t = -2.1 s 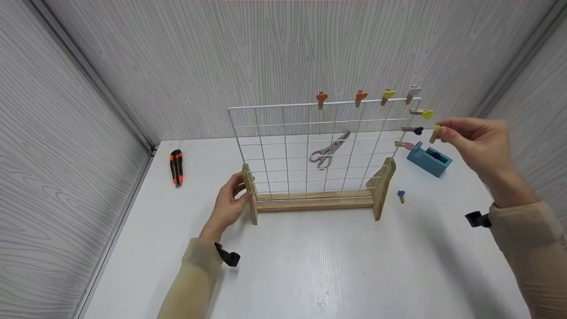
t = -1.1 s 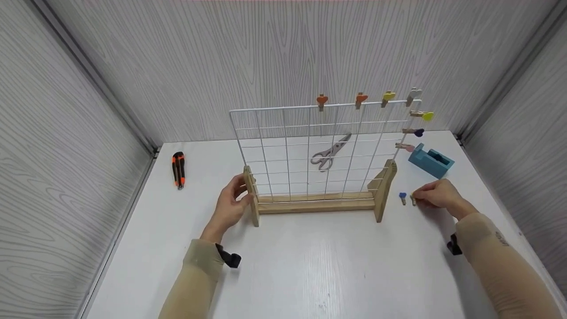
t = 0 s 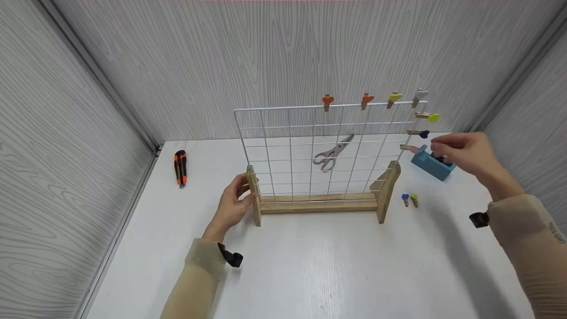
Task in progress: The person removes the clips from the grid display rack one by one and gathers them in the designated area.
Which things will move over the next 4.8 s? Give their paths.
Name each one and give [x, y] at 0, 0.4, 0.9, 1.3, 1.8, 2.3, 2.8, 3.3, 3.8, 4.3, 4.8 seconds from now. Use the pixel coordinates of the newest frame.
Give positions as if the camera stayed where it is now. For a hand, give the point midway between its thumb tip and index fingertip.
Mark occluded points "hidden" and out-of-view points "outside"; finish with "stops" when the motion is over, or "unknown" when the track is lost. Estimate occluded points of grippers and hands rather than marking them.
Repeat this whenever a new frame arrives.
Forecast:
orange heart clip: [328, 102] [328, 102] [328, 102] [326, 102] [326, 103] [328, 97] [366, 102] [414, 140] [432, 168] [425, 202] [424, 202]
right hand: [426, 140] [437, 83] [370, 69] [324, 94] [320, 97] [324, 91] [365, 93] [413, 132] [429, 162] [421, 189] [418, 193]

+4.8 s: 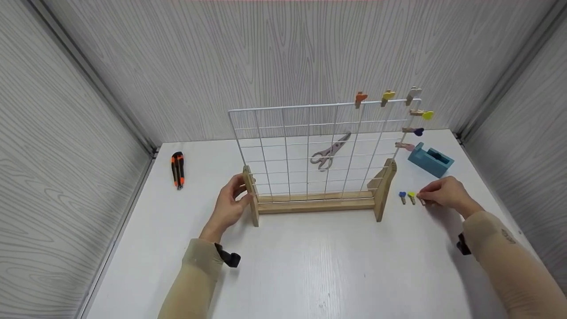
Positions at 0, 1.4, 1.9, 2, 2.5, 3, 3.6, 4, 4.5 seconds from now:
orange heart clip: [361, 98] [361, 98] [361, 98] [361, 98] [359, 100] [361, 99] [401, 98] [445, 113] [454, 152]
right hand: [414, 190] [433, 97] [386, 87] [370, 90] [353, 92] [358, 90] [402, 89] [448, 103] [451, 144]

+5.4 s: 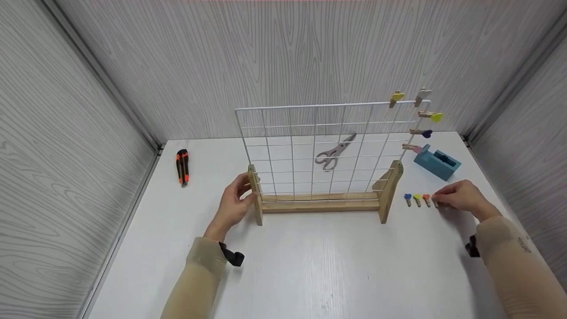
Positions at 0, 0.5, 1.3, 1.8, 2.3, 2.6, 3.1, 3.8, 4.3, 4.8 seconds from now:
yellow heart clip: [396, 97] [396, 97] [396, 97] [396, 97] [395, 101] [402, 91] [453, 92] [462, 174] [447, 201] [446, 200]
right hand: [430, 192] [435, 188] [449, 106] [407, 83] [392, 91] [404, 82] [455, 82] [452, 165] [443, 191] [445, 190]

